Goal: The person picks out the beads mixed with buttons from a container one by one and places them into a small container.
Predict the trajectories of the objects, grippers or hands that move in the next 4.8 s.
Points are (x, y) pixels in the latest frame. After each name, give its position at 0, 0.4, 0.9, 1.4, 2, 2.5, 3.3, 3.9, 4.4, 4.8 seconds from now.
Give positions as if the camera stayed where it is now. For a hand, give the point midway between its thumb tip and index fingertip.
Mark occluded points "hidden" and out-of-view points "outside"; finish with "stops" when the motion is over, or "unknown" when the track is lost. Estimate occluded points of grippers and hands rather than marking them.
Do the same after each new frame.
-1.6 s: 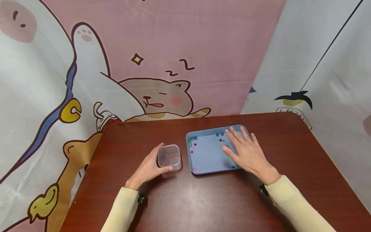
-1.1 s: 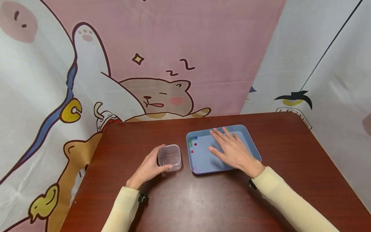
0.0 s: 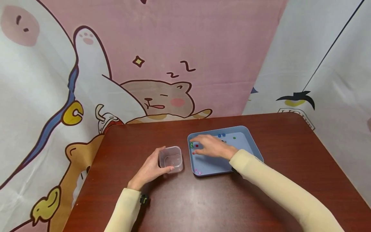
green glass bead: (192, 146) (192, 146) (192, 146) (193, 147) (191, 143) (190, 139) (186, 143) (180, 154) (178, 157) (177, 160)
right hand: (196, 147) (195, 147) (195, 148) (196, 149) (194, 144) (193, 139) (189, 146) (183, 157) (181, 160) (181, 162)

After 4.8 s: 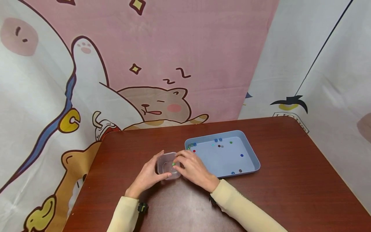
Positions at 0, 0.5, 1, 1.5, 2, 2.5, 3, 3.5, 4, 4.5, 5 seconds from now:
right hand: (178, 166) (178, 163) (193, 158) (217, 148) (228, 141) (229, 138) (227, 139) (224, 140) (224, 139) (224, 141) (225, 142)

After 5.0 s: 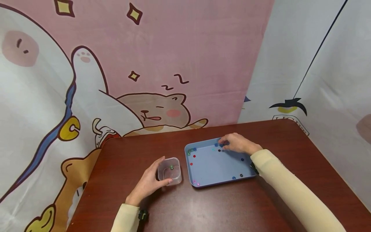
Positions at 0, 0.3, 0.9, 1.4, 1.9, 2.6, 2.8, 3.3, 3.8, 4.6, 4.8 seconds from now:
blue glass bead: (221, 145) (221, 145) (221, 147) (222, 146) (221, 142) (214, 143) (211, 146) (201, 151) (189, 158) (174, 166) (174, 167)
right hand: (225, 146) (225, 147) (226, 148) (226, 147) (225, 143) (218, 145) (215, 146) (205, 153) (192, 159) (178, 167) (178, 168)

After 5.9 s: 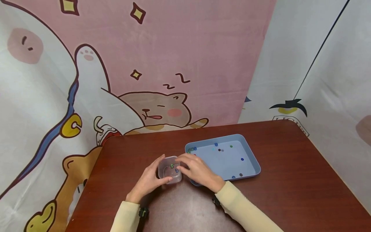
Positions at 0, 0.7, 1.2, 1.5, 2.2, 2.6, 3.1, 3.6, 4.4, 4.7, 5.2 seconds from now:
blue glass bead: (233, 177) (233, 177) (233, 177) (233, 177) (233, 177) (233, 177) (233, 177) (233, 177) (232, 177) (231, 175) (222, 169)
left hand: (172, 167) (173, 166) (175, 163) (191, 162) (226, 163) (237, 172) (238, 175) (238, 178) (236, 179) (235, 177) (226, 171)
right hand: (180, 165) (217, 161) (247, 163) (257, 166) (258, 173) (258, 173) unknown

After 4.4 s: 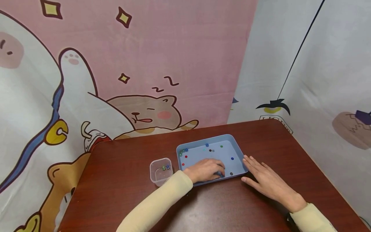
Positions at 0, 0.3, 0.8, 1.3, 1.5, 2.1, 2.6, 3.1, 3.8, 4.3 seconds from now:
blue glass bead: (223, 176) (221, 175) (212, 169) (192, 167) (184, 166) (164, 169) (160, 172) (163, 170) (166, 168) (166, 168)
left hand: (227, 178) (226, 176) (216, 170) (198, 169) (190, 168) (170, 171) (167, 172) (166, 169) stops

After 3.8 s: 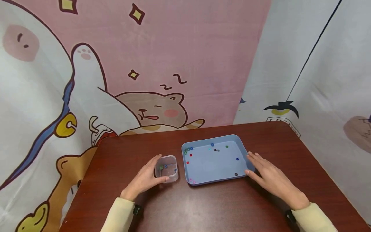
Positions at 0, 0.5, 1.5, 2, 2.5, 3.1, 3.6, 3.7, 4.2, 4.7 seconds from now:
right hand: (251, 165) (237, 153) (219, 140) (217, 145) (216, 146) (217, 147) (216, 148) (216, 148) (216, 149) (216, 144)

